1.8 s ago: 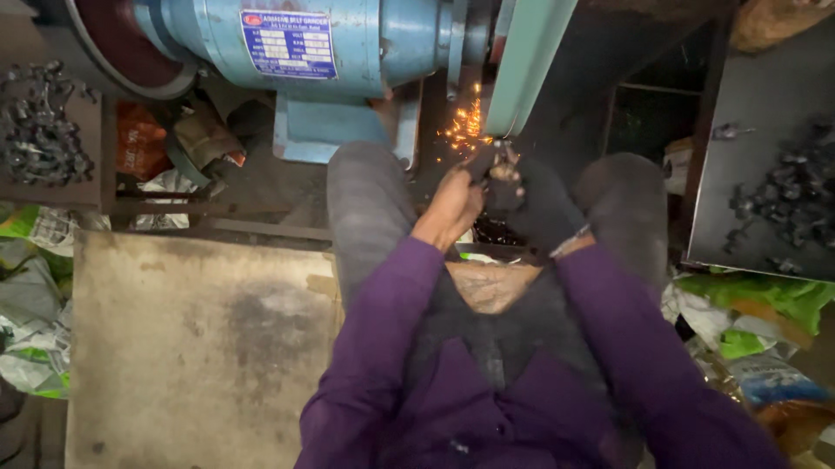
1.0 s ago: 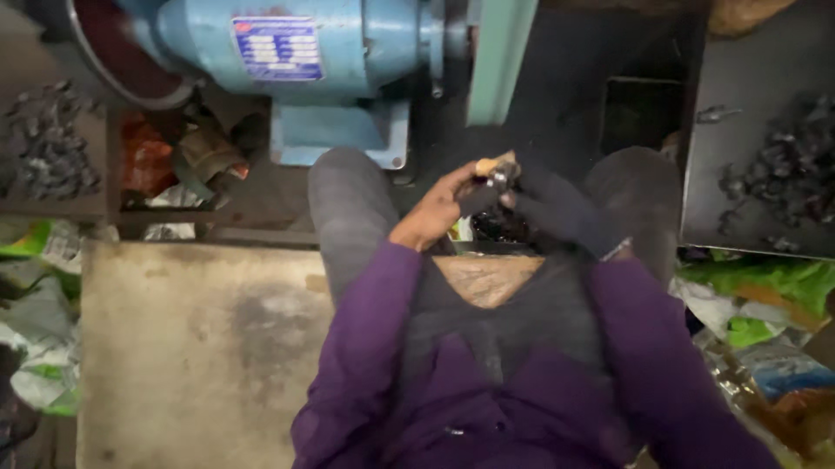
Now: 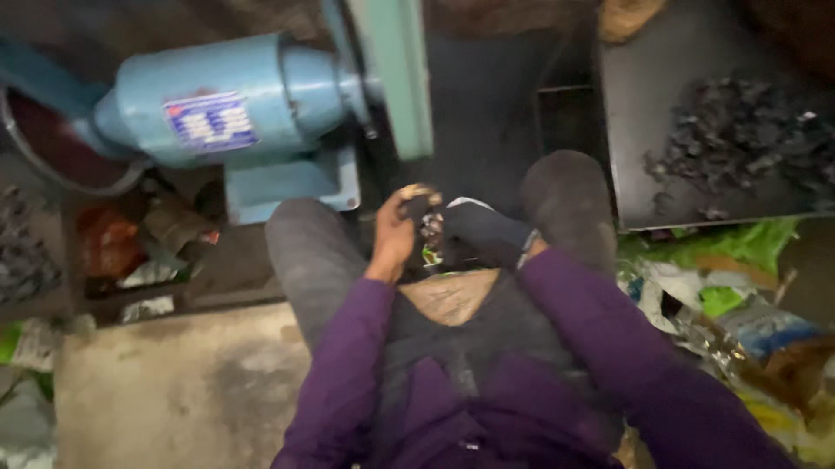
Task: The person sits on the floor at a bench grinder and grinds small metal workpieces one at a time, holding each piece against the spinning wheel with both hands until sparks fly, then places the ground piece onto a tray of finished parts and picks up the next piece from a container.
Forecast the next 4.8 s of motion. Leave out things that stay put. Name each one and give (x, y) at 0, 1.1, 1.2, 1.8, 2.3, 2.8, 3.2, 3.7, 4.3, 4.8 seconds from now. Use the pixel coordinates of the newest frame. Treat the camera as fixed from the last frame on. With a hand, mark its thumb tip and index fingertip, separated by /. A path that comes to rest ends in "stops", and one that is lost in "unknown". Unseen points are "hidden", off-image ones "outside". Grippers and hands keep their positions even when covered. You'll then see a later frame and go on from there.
small metal workpiece: (432, 221) (425, 188) (425, 174) (418, 212) (436, 165) (422, 172) (425, 193) hidden hidden hidden
small metal workpiece: hidden hidden hidden hidden hidden hidden hidden hidden (457, 192) (429, 172)
left hand: (416, 214)/(420, 188) (421, 183)/(437, 176) (420, 186)/(435, 174) (417, 204)/(423, 184) (437, 196)/(443, 165) (422, 187)/(430, 181) (417, 205)/(423, 180) (474, 244)/(494, 226) (438, 210)/(442, 179) (423, 201)/(434, 186)
right hand: (433, 221)/(430, 230) (439, 189)/(430, 198) (441, 179)/(434, 185) (433, 209)/(426, 198) (454, 171)/(445, 175) (430, 190)/(431, 202) (430, 190)/(432, 180) (558, 159)/(567, 153) (473, 184)/(467, 180) (432, 176)/(430, 188)

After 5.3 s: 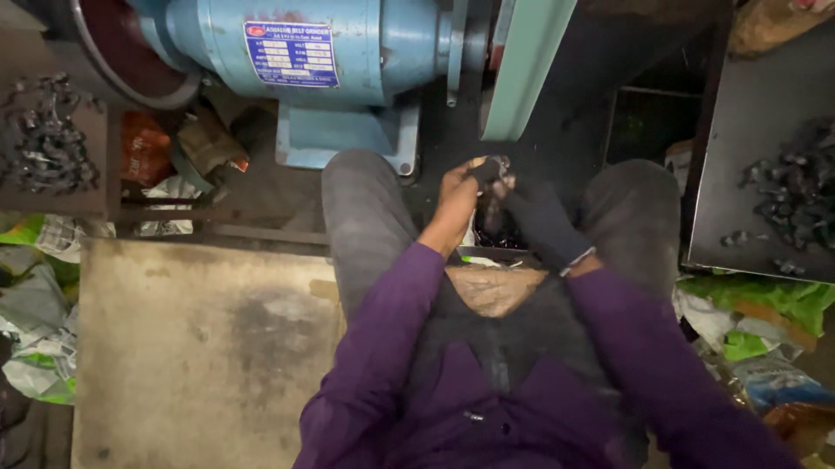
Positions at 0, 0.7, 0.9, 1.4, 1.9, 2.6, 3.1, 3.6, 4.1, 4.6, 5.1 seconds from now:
small metal workpiece: (501, 167) (491, 191) (501, 168) (505, 163) (492, 175) hidden hidden hidden hidden hidden hidden
small metal workpiece: (735, 240) (735, 240) (735, 240) (735, 240) (735, 240) (735, 240) (612, 215) (490, 191) (497, 151) (497, 176) (499, 160)
left hand: (488, 172)/(502, 161) (479, 179)/(489, 162) (488, 176)/(492, 157) (490, 182)/(497, 156) (480, 169)/(496, 163) (502, 241)/(516, 219) (496, 206)/(515, 181) (479, 185)/(479, 162) (486, 180)/(498, 162) (490, 169)/(504, 159) (484, 174)/(498, 157)
right hand: (500, 184)/(495, 183) (500, 190)/(499, 174) (512, 167)/(502, 170) (503, 190)/(498, 185) (486, 187)/(486, 193) (665, 184)/(676, 179) (596, 176)/(606, 155) (495, 207)/(488, 198) (503, 158)/(493, 163) (503, 178)/(493, 186) (505, 174)/(501, 170)

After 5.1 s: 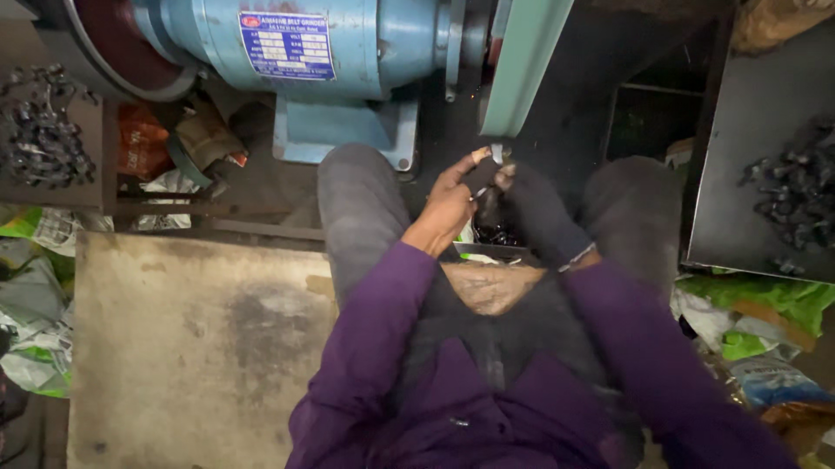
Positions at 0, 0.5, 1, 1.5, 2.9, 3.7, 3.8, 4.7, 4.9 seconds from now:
small metal workpiece: (497, 156) (516, 145) (494, 154) (491, 176) hidden hidden hidden hidden hidden
small metal workpiece: hidden hidden hidden hidden (485, 177) (500, 165) (502, 154) (518, 145) (502, 159)
left hand: (482, 170)/(496, 153) (505, 175)/(518, 148) (482, 174)/(491, 167) (473, 171)/(487, 159) (472, 184)/(474, 162) (488, 163)/(505, 157) (484, 165)/(504, 153) (502, 168)/(516, 145) (490, 174)/(501, 154)
right hand: (502, 170)/(498, 166) (529, 145)/(518, 154) (495, 178)/(493, 182) (495, 184)/(501, 172) (495, 195)/(489, 193) (507, 167)/(497, 175) (507, 161)/(498, 166) (531, 147)/(518, 153) (500, 183)/(497, 182)

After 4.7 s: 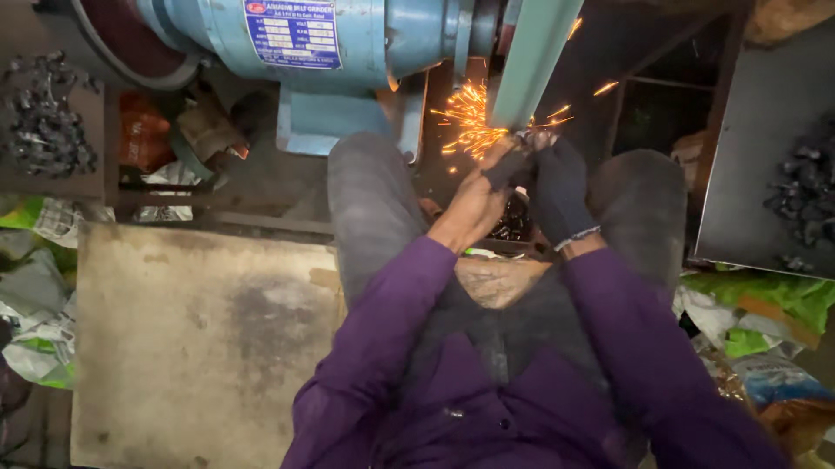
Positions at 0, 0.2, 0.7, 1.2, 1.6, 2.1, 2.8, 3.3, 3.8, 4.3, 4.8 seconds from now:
small metal workpiece: (524, 138) (507, 152) (493, 177) (546, 154) hidden hidden hidden hidden hidden hidden hidden
small metal workpiece: hidden hidden hidden hidden hidden hidden (506, 147) (506, 158) (501, 157) (523, 138) (500, 150)
left hand: (507, 161)/(522, 138) (496, 168)/(507, 148) (482, 158)/(495, 152) (507, 193)/(523, 175) (498, 236)/(511, 209) (498, 196)/(512, 165) (483, 171)/(496, 159) (493, 161)/(509, 149) (488, 171)/(499, 154) (511, 166)/(523, 140) (484, 164)/(491, 157)
right hand: (538, 141)/(523, 146) (505, 177)/(502, 175) (493, 182)/(495, 177) (579, 146)/(570, 147) (797, 164)/(811, 150) (663, 128)/(649, 121) (509, 154)/(499, 159) (505, 174)/(496, 171) (512, 175)/(509, 168) (537, 142)/(523, 150) (497, 169)/(496, 170)

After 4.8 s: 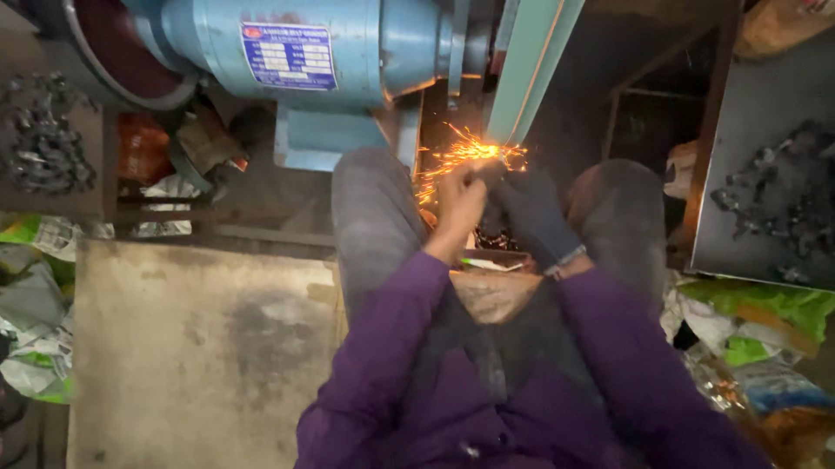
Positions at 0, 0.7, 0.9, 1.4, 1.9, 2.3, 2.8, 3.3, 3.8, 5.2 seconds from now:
small metal workpiece: (496, 163) (530, 149) (542, 196) hidden hidden hidden hidden hidden hidden hidden
small metal workpiece: hidden hidden hidden (521, 181) (499, 156) (503, 163) (497, 159) (493, 186) (504, 167) hidden
left hand: (480, 177)/(487, 170) (498, 189)/(515, 166) (502, 233)/(516, 214) (488, 199)/(495, 171) (480, 191)/(494, 168) (480, 190)/(491, 162) (488, 162)/(507, 156) (482, 178)/(487, 157) (491, 187)/(499, 163) (524, 284)/(577, 273)
right hand: (493, 182)/(491, 183) (552, 142)/(536, 147) (670, 149)/(684, 144) (552, 176)/(544, 175) (506, 167)/(495, 172) (503, 183)/(502, 177) (505, 160)/(497, 170) (505, 177)/(496, 178) (504, 191)/(501, 184) (741, 183)/(748, 165)

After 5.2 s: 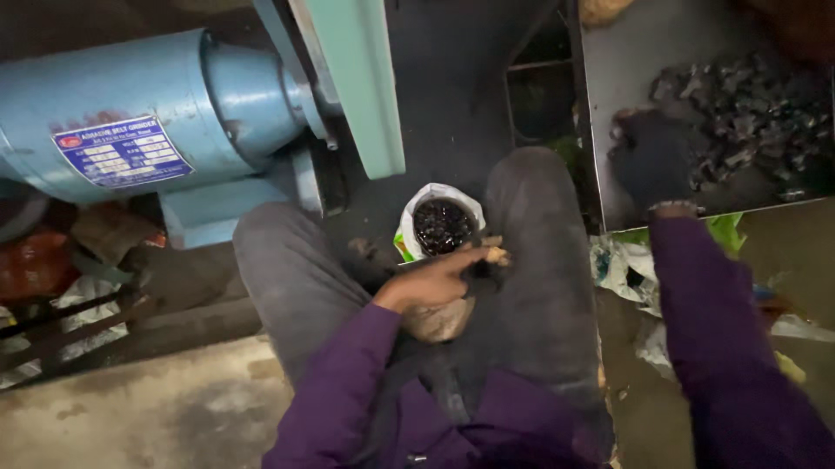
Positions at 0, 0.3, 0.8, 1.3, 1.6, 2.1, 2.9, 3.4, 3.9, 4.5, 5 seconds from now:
small metal workpiece: hidden hidden (398, 184) (402, 182) (399, 190) (403, 206) (400, 178) (398, 204) (448, 184) hidden hidden
small metal workpiece: (616, 157) (616, 157) (616, 157) (616, 157) (616, 157) (616, 157) (616, 157) (616, 157) (616, 157) (422, 208) (399, 173)
left hand: (460, 289)/(504, 264) (428, 229)/(435, 199) (384, 214)/(381, 185) (396, 212)/(396, 182) (390, 206)/(405, 179) (394, 213)/(400, 190) (394, 205)/(405, 186) (384, 198)/(392, 185) (418, 240)/(436, 211) (402, 210)/(397, 186) (392, 207)/(401, 187)
right hand: (618, 138)/(619, 121) (520, 136)/(523, 125) (408, 199)/(401, 206) (409, 203)/(403, 187) (410, 193)/(404, 204) (409, 213)/(406, 194) (405, 208)/(403, 211) (402, 216)/(404, 207) (495, 164)/(494, 157) (427, 206)/(433, 185) (405, 184)/(399, 191)

